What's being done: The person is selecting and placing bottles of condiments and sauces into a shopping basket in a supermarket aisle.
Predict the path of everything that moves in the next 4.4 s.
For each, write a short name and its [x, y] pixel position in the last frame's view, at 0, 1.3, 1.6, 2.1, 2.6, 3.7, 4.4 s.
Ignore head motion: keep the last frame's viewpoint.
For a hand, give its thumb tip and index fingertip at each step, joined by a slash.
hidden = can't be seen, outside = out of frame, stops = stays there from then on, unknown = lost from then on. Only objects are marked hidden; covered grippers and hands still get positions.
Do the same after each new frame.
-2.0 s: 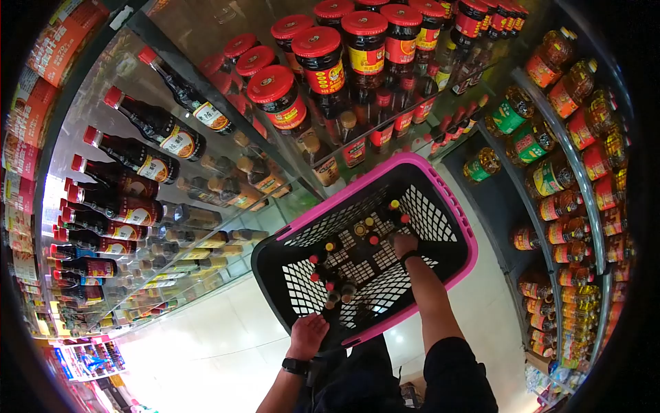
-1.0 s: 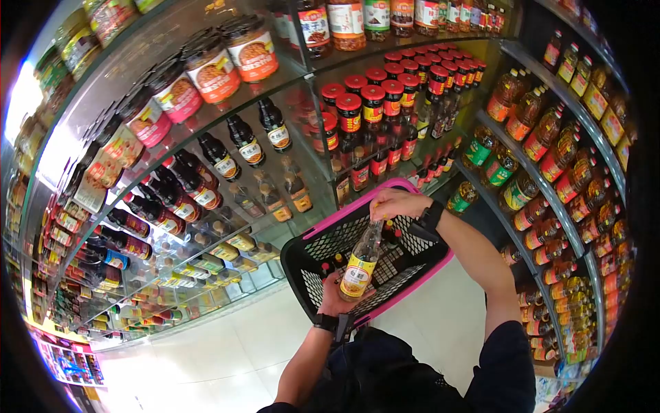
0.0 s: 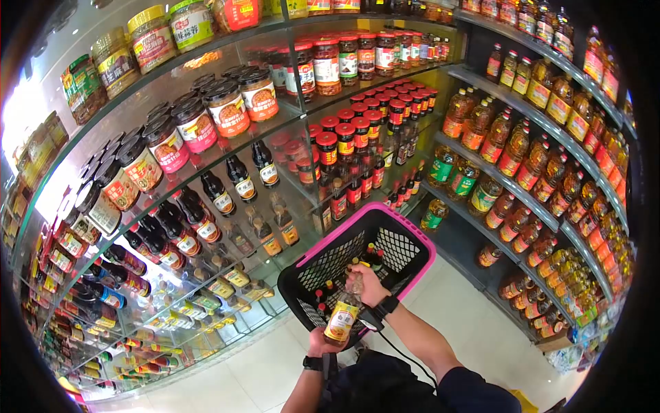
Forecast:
clear bottle with yellow label and cap: [344, 313] [364, 316] [403, 315] [458, 278] [483, 255] [443, 187] [420, 158]
left hand: [325, 324]/[342, 319] [346, 327]/[362, 321] [388, 318]/[402, 317] [469, 267]/[470, 269] [500, 235]/[496, 238] [435, 181]/[443, 179] [419, 141]/[424, 141]
right hand: [354, 265]/[357, 271] [380, 270]/[381, 276] [439, 274]/[440, 278] [497, 235]/[498, 238] [513, 214]/[515, 218] [450, 131]/[449, 135] [430, 126]/[430, 123]

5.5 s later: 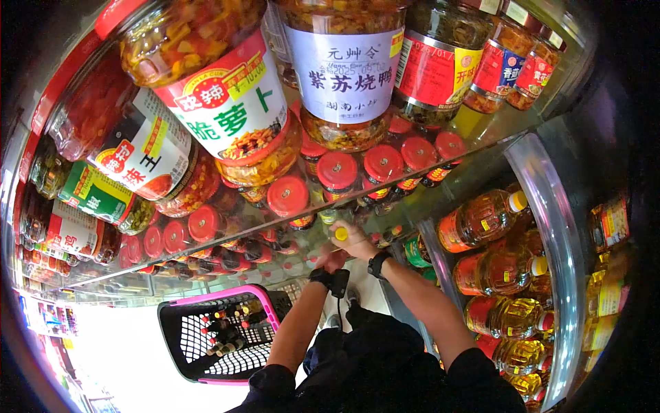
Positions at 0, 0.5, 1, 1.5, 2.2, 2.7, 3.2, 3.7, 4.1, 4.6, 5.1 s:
clear bottle with yellow label and cap: [338, 237] [333, 225] [334, 223] [337, 225] [343, 234] stops
left hand: [329, 231]/[341, 229] [325, 227]/[340, 227] [337, 238]/[331, 238] [336, 249]/[335, 244] [326, 296]/[332, 304] [355, 344]/[358, 346] [337, 387]/[341, 388] [280, 408]/[285, 409] [194, 393]/[195, 395] [172, 378]/[173, 376] [178, 367]/[178, 366]
right hand: [333, 237]/[335, 224] [330, 220]/[335, 214] [331, 221]/[336, 212] [333, 230]/[345, 212] [352, 308]/[362, 302] [368, 369]/[371, 368] [353, 406]/[353, 402] outside [241, 412]/[242, 411] [207, 382]/[209, 381] [224, 338]/[230, 331]

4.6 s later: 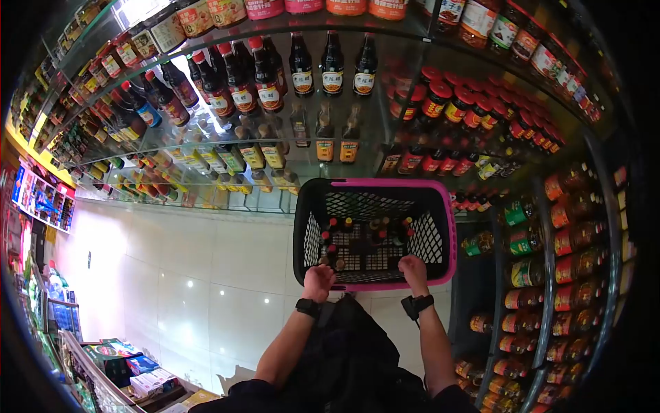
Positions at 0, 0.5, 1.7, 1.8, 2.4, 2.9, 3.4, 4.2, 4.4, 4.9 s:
dark vinegar bottle with red label: [379, 239] [379, 239] [373, 222] [365, 223] [359, 229] [353, 239] [357, 251] [289, 261] [257, 265] [200, 240]
left hand: [320, 265]/[323, 263] [334, 250]/[334, 249] [346, 231]/[355, 238] [355, 220]/[372, 230] [349, 225]/[366, 229] [346, 239]/[360, 237] [345, 250]/[359, 247] [249, 265]/[263, 266] [216, 272]/[228, 272] [166, 254]/[179, 249]
right hand: [401, 258]/[402, 258] [391, 225]/[400, 219] [415, 178]/[417, 182] [417, 172]/[420, 176] [410, 176]/[411, 183] [404, 190]/[405, 198] [405, 198]/[409, 206] [297, 224]/[301, 233] [242, 229]/[246, 238] [156, 194]/[159, 199]

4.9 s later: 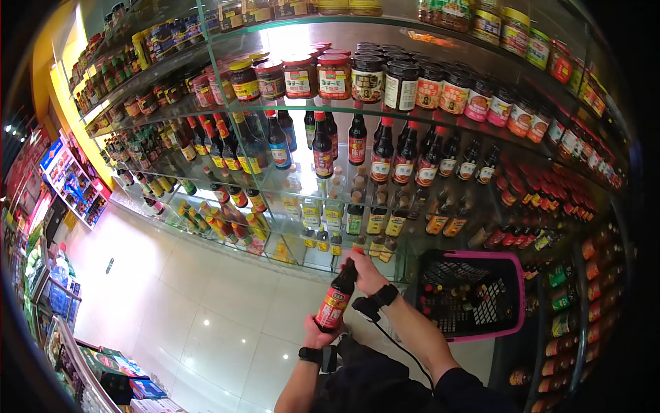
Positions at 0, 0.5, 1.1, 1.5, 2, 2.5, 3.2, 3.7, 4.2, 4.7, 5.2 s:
dark vinegar bottle with red label: [337, 298] [328, 215] [367, 196] [352, 180] [348, 159] [346, 151] stops
left hand: [318, 311]/[334, 306] [314, 222]/[329, 215] [342, 193]/[359, 194] [329, 178]/[346, 180] [324, 164]/[337, 173] [327, 156]/[337, 164] [328, 154]/[337, 158] [326, 158]/[333, 164] [314, 169]/[322, 171] [300, 236]/[304, 236] [355, 266]/[359, 268]
right hand: [347, 250]/[350, 255] [334, 146]/[331, 149] [378, 126]/[375, 130] [349, 114]/[347, 118] [342, 105]/[341, 110] [339, 105]/[340, 107] [337, 112]/[342, 108] [332, 132]/[354, 106] [348, 141]/[346, 137] [371, 244]/[368, 241] [407, 306]/[404, 303]

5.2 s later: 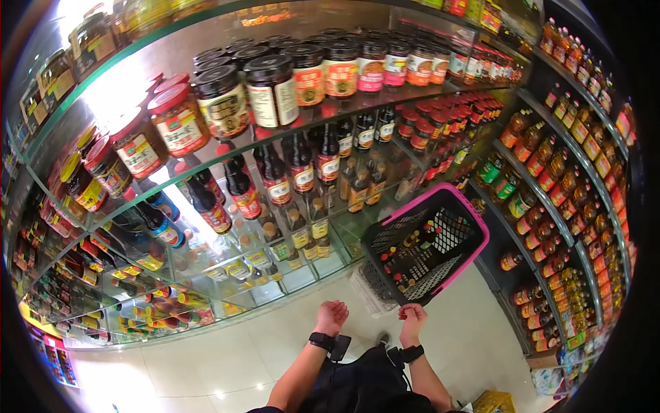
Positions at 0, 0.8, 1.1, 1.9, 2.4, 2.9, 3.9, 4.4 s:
dark vinegar bottle with green label: hidden [436, 231] [436, 231] [436, 231] [436, 224] [446, 224] [445, 220] [454, 227]
left hand: [332, 301]/[337, 299] [425, 274]/[428, 274] [424, 260]/[427, 259] [428, 244]/[430, 245] [436, 254]/[436, 255] [440, 243]/[440, 243] [450, 220]/[455, 216] [455, 235]/[460, 228]
right hand: [408, 306]/[404, 306] [486, 277]/[485, 276] [493, 269]/[492, 268] [462, 209]/[461, 209] [441, 210]/[440, 208] [453, 203]/[459, 200] [462, 170]/[461, 174] [469, 181]/[467, 184]

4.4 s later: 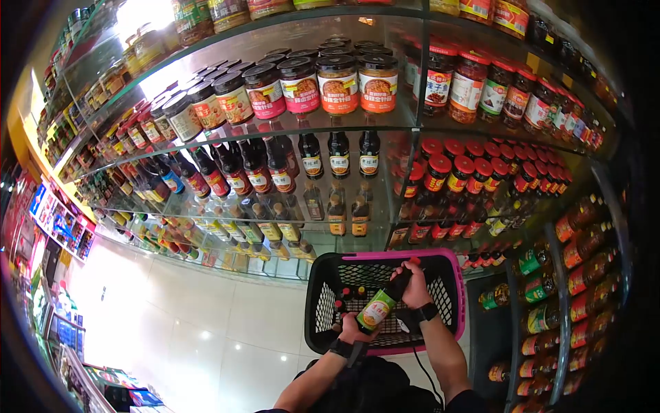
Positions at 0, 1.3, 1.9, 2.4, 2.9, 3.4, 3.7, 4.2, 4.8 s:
dark vinegar bottle with green label: [383, 304] [257, 321] [191, 290] [159, 221] [153, 192] [160, 177] [150, 167] [153, 163] [159, 162]
left hand: [359, 310]/[375, 308] [228, 334]/[243, 332] [173, 303]/[182, 297] [145, 234]/[151, 229] [141, 203]/[146, 201] [152, 187]/[158, 186] [153, 181]/[163, 182] [154, 176]/[163, 176] unknown
right hand: [406, 262]/[404, 264] [234, 287]/[236, 288] [154, 249]/[156, 250] [129, 186]/[131, 186] [125, 160]/[128, 160] [129, 149]/[130, 151] [134, 144]/[137, 147] [139, 140]/[140, 143] [146, 137]/[149, 138]

